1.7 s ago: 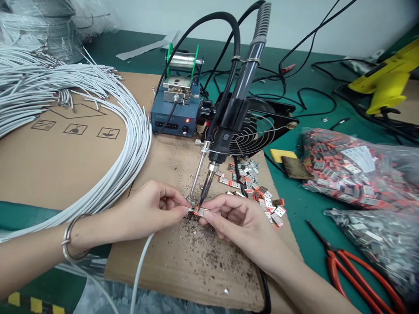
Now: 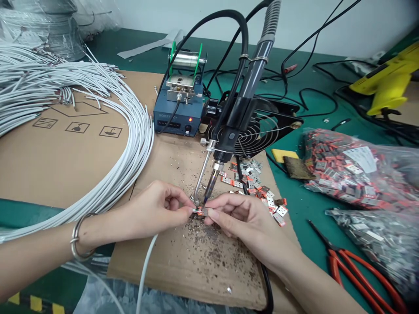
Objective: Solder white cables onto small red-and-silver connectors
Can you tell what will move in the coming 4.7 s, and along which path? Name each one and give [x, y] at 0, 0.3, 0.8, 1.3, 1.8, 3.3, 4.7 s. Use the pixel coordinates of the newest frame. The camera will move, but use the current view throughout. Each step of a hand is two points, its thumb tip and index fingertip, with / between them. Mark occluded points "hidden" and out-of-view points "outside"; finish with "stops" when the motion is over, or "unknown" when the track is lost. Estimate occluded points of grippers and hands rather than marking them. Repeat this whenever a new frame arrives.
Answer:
red-and-silver connector: [204, 212] [205, 212] [204, 212] [206, 212] [206, 212] [203, 214] outside
right hand: [206, 211]/[204, 210] [206, 212]/[203, 211] [206, 213]/[203, 211] [207, 212]/[203, 212] [207, 213]/[204, 211] [205, 215]/[204, 212] outside

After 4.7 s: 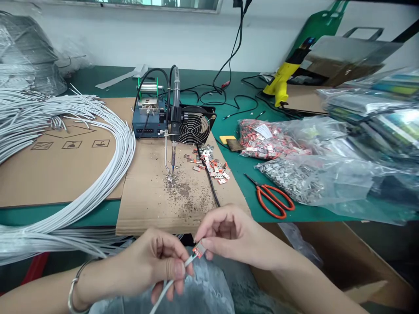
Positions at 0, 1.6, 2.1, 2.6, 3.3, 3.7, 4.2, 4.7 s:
white cable: hidden [85, 150] [190, 181] [157, 270] [175, 266] [171, 273] [169, 261] [154, 289]
left hand: [198, 268]/[191, 277] [85, 160]/[100, 169] [193, 289]/[194, 313] [150, 245]/[168, 242] [180, 267]/[180, 279] [177, 272]/[177, 279] [170, 261]/[180, 260] [173, 254]/[168, 264]

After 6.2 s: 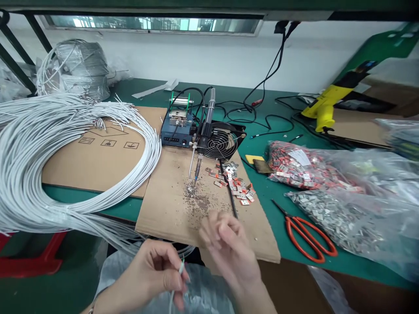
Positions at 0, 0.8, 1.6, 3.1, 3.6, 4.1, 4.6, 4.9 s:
white cable: [175, 286] [180, 280] [154, 220] [162, 211] stops
red-and-silver connector: hidden hidden [243, 201] [200, 185] stops
left hand: [186, 276]/[180, 275] [194, 263]/[186, 270] [187, 195]/[184, 195] [193, 188]/[194, 192] stops
right hand: [213, 233]/[208, 245] [186, 252]/[196, 261] [249, 199]/[247, 203] [198, 185]/[199, 186] stops

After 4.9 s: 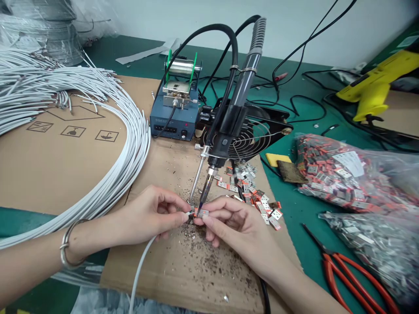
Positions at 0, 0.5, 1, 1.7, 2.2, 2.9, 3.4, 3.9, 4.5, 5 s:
white cable: [141, 261] [141, 263] [140, 263] [130, 265] [131, 264] [131, 263] [131, 265] [150, 291] outside outside
red-and-silver connector: [202, 214] [202, 214] [201, 214] [201, 216] [201, 215] [203, 215] [200, 216] [203, 242] [211, 267] [215, 283]
left hand: [192, 217]/[191, 220] [193, 219]/[191, 221] [191, 217]/[189, 219] [188, 216]/[186, 221] [188, 217]/[185, 220] [191, 220]/[187, 222] [187, 219]/[186, 221] [195, 252]/[191, 248] [198, 283]/[197, 291] [198, 299]/[202, 307]
right hand: [199, 218]/[201, 213] [200, 219]/[202, 215] [196, 221]/[201, 214] [199, 220]/[198, 215] [201, 220]/[199, 213] [202, 218]/[199, 213] [198, 220]/[198, 214] [204, 243]/[202, 241] [230, 283]/[239, 282] [212, 295]/[215, 312]

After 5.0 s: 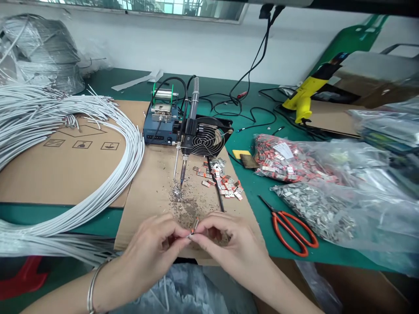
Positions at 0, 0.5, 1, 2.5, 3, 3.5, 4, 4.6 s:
white cable: [165, 283] [167, 285] [162, 285] [140, 227] stops
red-and-silver connector: [194, 227] [196, 226] [200, 233] [183, 190] stops
left hand: [185, 238]/[188, 244] [190, 238]/[191, 245] [194, 245]/[189, 247] [178, 194]/[175, 195] stops
right hand: [193, 232]/[194, 240] [195, 235]/[197, 249] [210, 223]/[211, 221] [182, 188]/[184, 192] stops

